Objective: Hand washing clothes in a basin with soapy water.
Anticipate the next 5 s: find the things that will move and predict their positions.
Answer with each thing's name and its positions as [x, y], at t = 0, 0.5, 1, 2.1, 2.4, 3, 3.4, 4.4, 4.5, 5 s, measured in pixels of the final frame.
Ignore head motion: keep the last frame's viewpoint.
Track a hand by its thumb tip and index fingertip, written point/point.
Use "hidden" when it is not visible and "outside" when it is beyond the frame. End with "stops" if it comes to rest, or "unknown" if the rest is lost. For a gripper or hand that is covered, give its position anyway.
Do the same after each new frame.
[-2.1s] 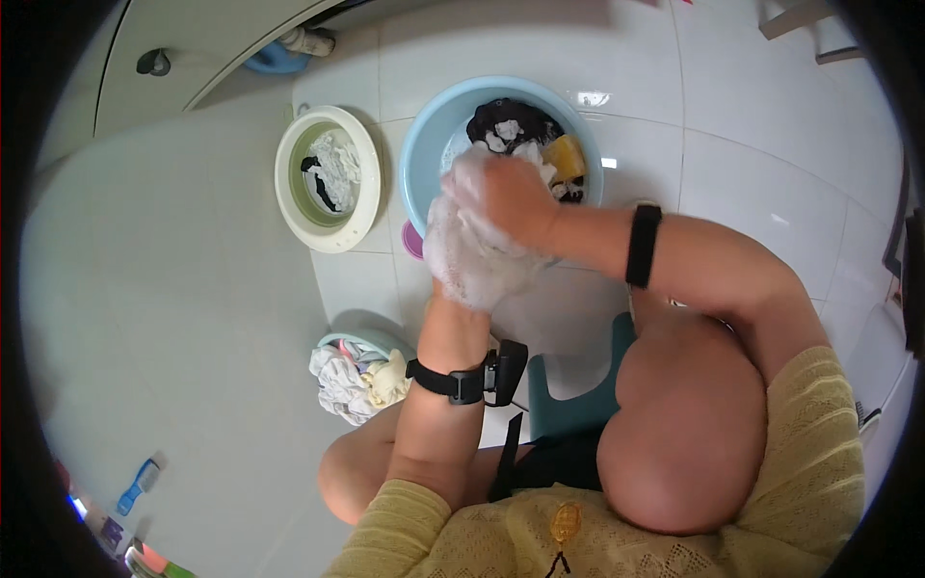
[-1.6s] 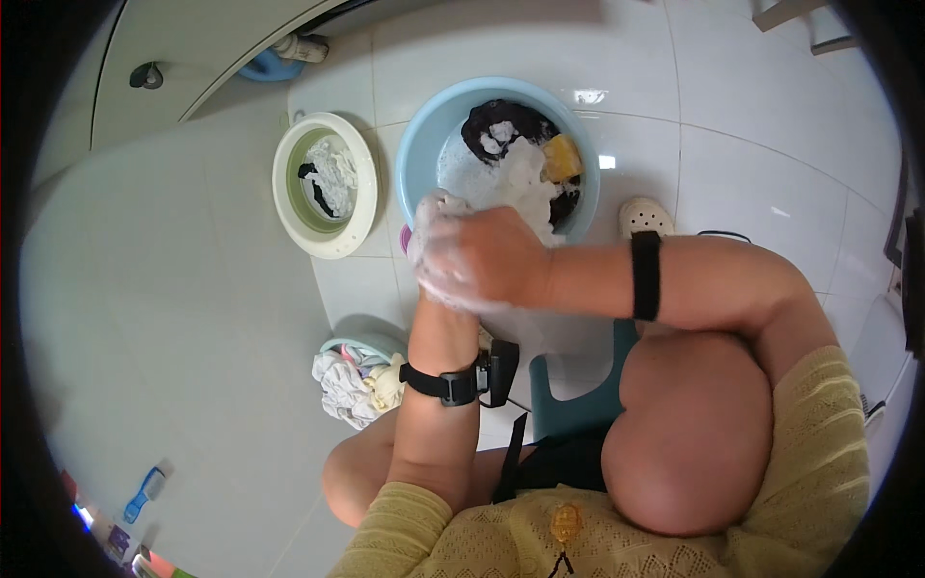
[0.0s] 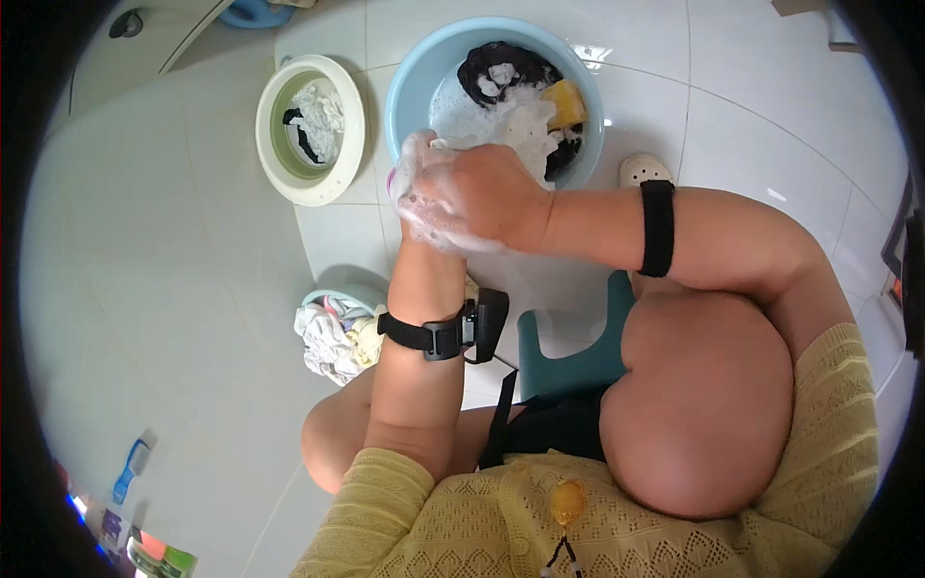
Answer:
soapy white garment: [488, 156] [495, 182] [493, 179] [508, 174] [511, 175] [489, 165] [500, 171] [426, 204] [423, 204] [425, 189]
left hand: [447, 127]/[464, 116] [479, 128]/[485, 117] [449, 129]/[471, 116] [459, 122]/[481, 107] [466, 119]/[484, 109] [476, 140]/[488, 117] [451, 126]/[474, 111] [326, 126]/[375, 86] [322, 128]/[370, 85] [309, 117]/[345, 84]
right hand: [420, 186]/[436, 176] [431, 142]/[448, 140] [426, 161]/[445, 157] [448, 132]/[461, 129] [452, 117]/[460, 109] [425, 170]/[437, 158] [442, 141]/[444, 131] [307, 148]/[336, 128] [307, 140]/[335, 122] [305, 110]/[343, 106]

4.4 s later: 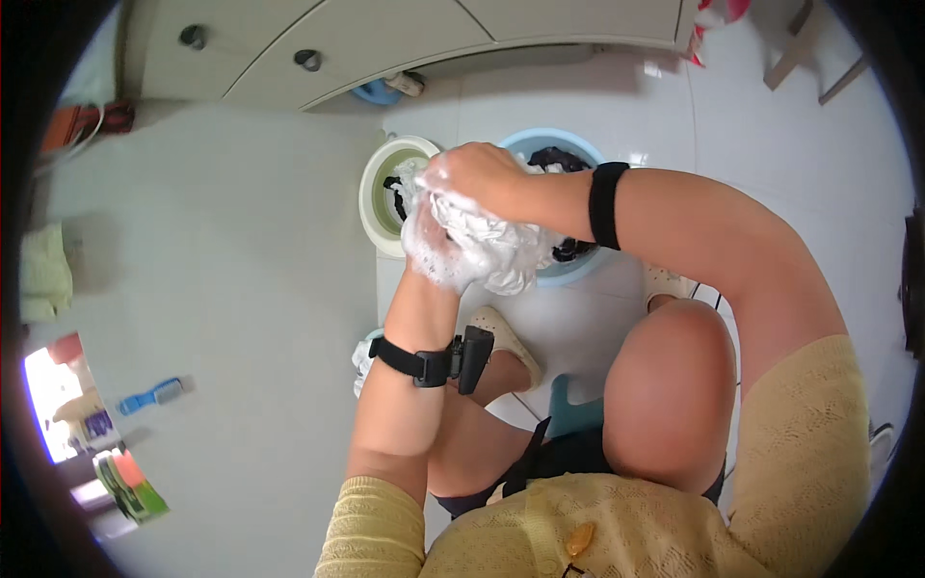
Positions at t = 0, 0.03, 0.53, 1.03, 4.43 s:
soapy white garment: [488, 241] [487, 241] [490, 220] [449, 225] [489, 222]
left hand: [434, 183]/[467, 164] [431, 183]/[464, 163] [434, 170]/[456, 156] [425, 158]/[433, 168] [461, 158]/[470, 165]
right hand: [424, 190]/[439, 186] [425, 186]/[439, 182] [434, 165]/[451, 169] [398, 174]/[428, 175] [425, 150]/[445, 153]

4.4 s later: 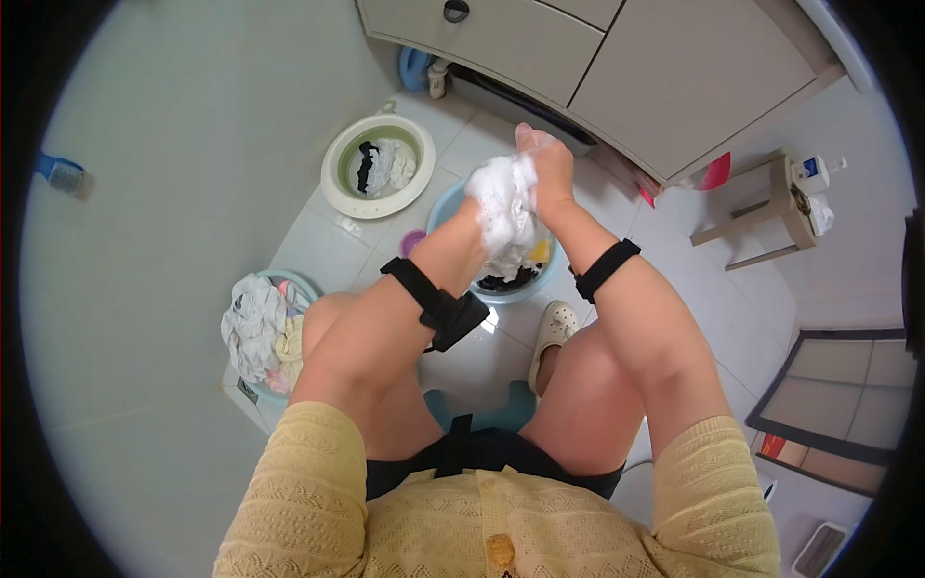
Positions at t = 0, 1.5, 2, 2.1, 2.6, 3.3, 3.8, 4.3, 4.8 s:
soapy white garment: [507, 214] [489, 227] [511, 219] [483, 224] [508, 222] [510, 218] [492, 221] stops
left hand: [521, 162]/[526, 170] [499, 147]/[507, 160] [518, 162]/[531, 167] [498, 154]/[510, 163] [512, 159]/[527, 167] [513, 163]/[522, 174] [504, 153]/[516, 163] [507, 157]/[525, 166] [504, 156]/[517, 165]

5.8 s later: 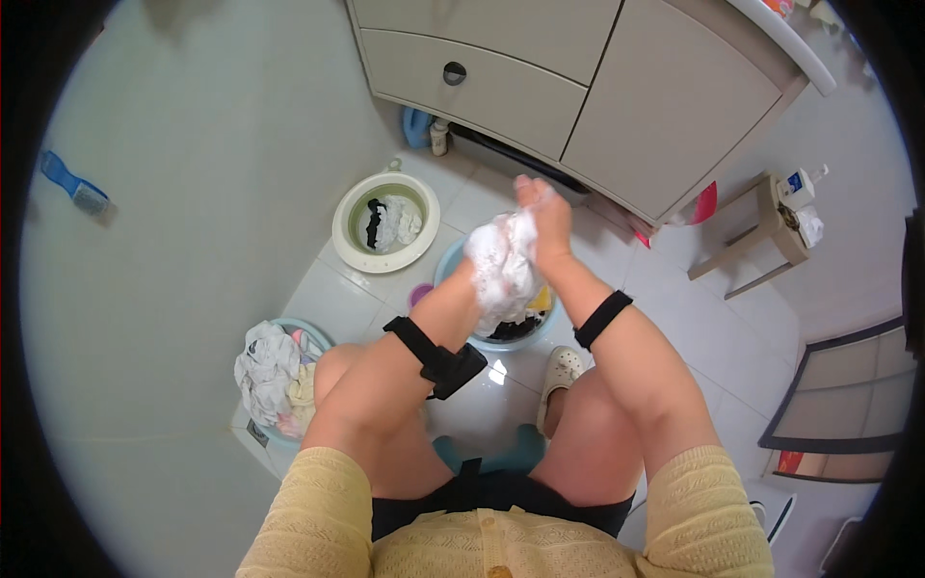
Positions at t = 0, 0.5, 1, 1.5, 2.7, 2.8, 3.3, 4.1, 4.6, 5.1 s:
soapy white garment: [507, 269] [515, 261] [498, 241] [504, 246] [481, 266] [504, 263] [485, 267] [505, 260] [489, 264] [476, 236]
left hand: [511, 212]/[530, 213] [514, 197]/[543, 209] [486, 187]/[511, 185] [491, 185]/[515, 187] [490, 198]/[504, 205] [505, 205]/[519, 208] [494, 205]/[513, 209] [515, 204]/[523, 210] [496, 185]/[509, 195] [499, 165]/[485, 176]
right hand: [512, 188]/[516, 207] [530, 173]/[533, 193] [539, 208]/[527, 187] [510, 184]/[523, 187] [480, 207]/[491, 212] [502, 196]/[510, 202] [479, 211]/[495, 212] [503, 195]/[510, 199] [485, 201]/[486, 195] [503, 175]/[500, 178]

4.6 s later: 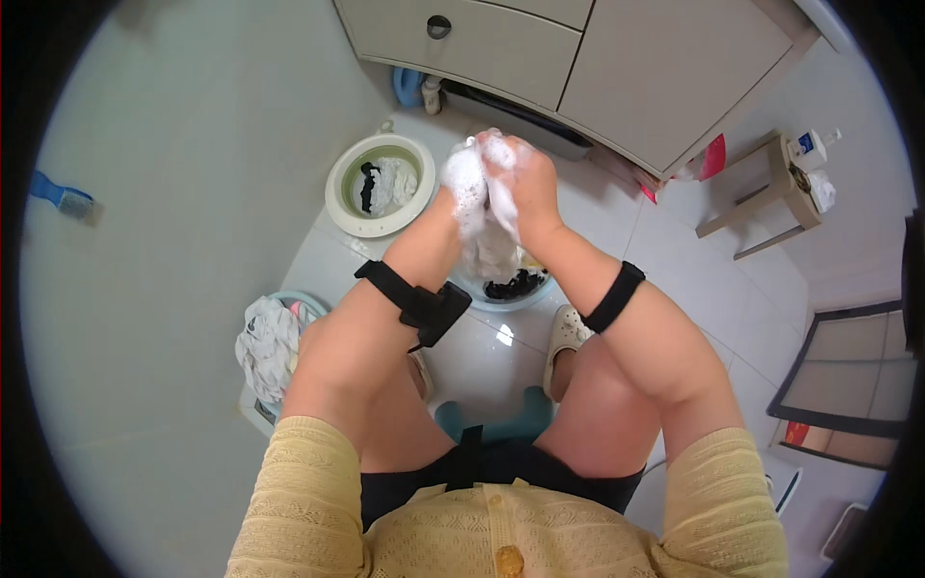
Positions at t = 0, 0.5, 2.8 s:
soapy white garment: [490, 220] [476, 190] [467, 249]
left hand: [494, 135]/[510, 145] [497, 114]/[484, 128] [476, 218]/[485, 223]
right hand: [482, 152]/[483, 146] [502, 125]/[500, 128] [476, 222]/[477, 223]

